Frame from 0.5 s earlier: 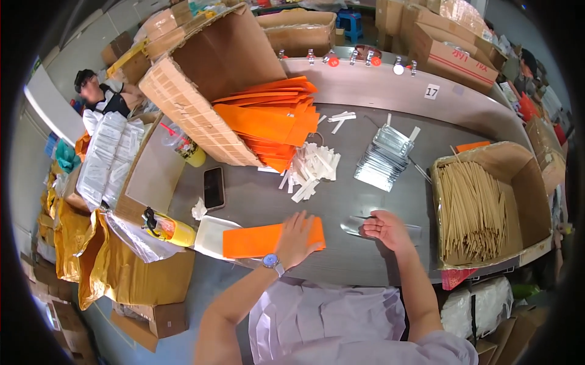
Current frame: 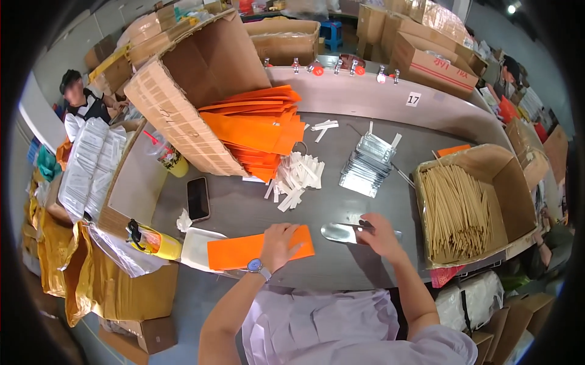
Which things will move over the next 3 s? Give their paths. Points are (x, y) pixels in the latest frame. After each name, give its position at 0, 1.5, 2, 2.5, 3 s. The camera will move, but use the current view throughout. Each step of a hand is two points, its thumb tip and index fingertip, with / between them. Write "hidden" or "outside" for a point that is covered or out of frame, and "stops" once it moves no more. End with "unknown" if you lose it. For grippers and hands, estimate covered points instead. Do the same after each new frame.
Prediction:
long shiny metal guide with rounded tip: (361, 235) (359, 237) (347, 238) (332, 245) (332, 245)
left hand: (300, 244)/(297, 225) (303, 240)/(297, 230) (306, 239)/(302, 224) (303, 248)/(312, 242) (304, 245)/(311, 241)
right hand: (357, 232)/(361, 218) (353, 249)/(351, 227) (342, 249)/(336, 227) (364, 194)/(366, 193) (352, 256)/(352, 253)

